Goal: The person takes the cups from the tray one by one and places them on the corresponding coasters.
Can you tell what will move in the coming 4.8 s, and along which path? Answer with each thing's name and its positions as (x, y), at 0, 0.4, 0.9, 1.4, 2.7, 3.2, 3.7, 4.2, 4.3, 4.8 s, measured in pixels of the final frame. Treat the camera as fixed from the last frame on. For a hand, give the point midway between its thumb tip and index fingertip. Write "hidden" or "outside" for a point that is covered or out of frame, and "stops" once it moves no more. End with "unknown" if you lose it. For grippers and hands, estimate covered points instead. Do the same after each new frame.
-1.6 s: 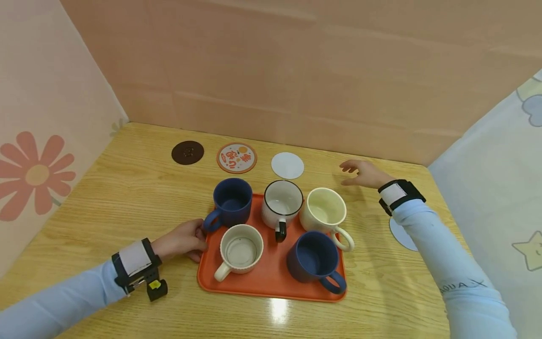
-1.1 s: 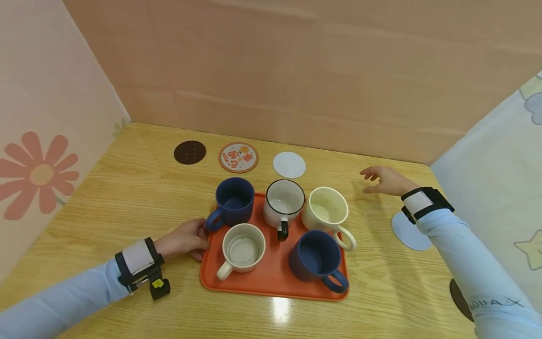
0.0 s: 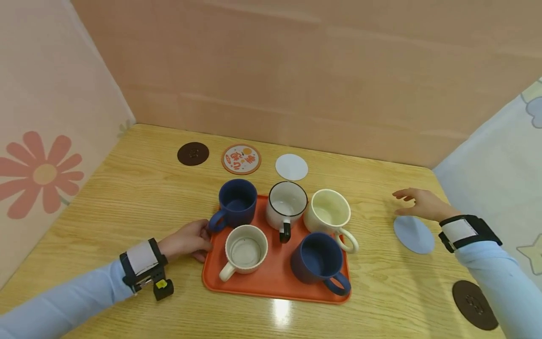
light blue round coaster: (414, 234) (414, 234) (414, 234) (414, 234) (409, 230) (398, 219) (389, 210) (380, 202) (379, 201) (368, 193)
right hand: (402, 205) (412, 211) (426, 224) (424, 226) (415, 229) (403, 218) (394, 206) (385, 199) (384, 198) (372, 191)

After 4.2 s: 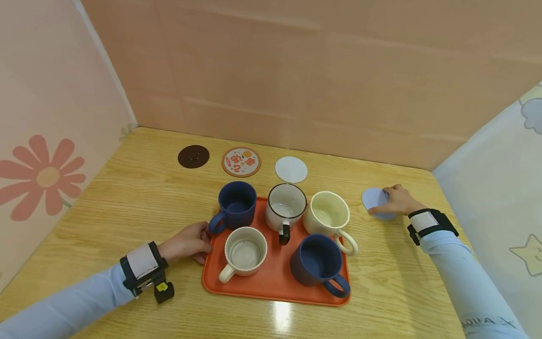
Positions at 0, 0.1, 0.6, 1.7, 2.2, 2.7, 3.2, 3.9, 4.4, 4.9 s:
light blue round coaster: (379, 203) (378, 202) (367, 195) (349, 183) (344, 178) stops
right hand: (385, 201) (383, 200) (372, 193) (354, 181) (349, 178) (347, 175) (356, 175) (372, 188) (384, 199) (397, 211)

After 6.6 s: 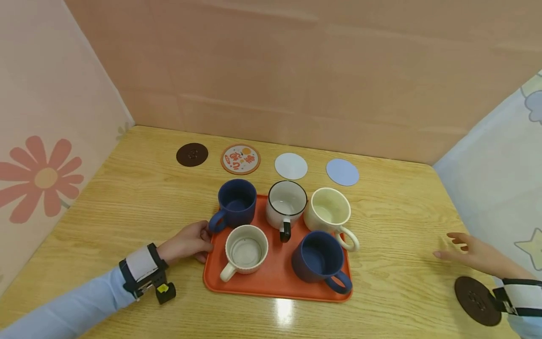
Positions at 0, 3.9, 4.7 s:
dark brown round coaster: (478, 300) hidden (443, 268)

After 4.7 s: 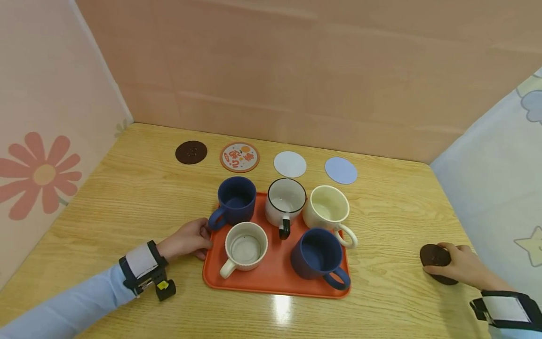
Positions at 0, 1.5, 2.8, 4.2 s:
dark brown round coaster: (440, 264) (420, 240) (402, 216) (388, 195)
right hand: (443, 257) (424, 236) (405, 213) (392, 192)

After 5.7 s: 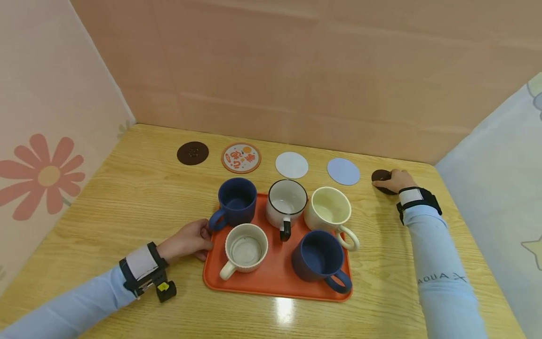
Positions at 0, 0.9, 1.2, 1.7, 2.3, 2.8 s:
right hand: (391, 179) (389, 171) (388, 171) (383, 181) (379, 194) (375, 201)

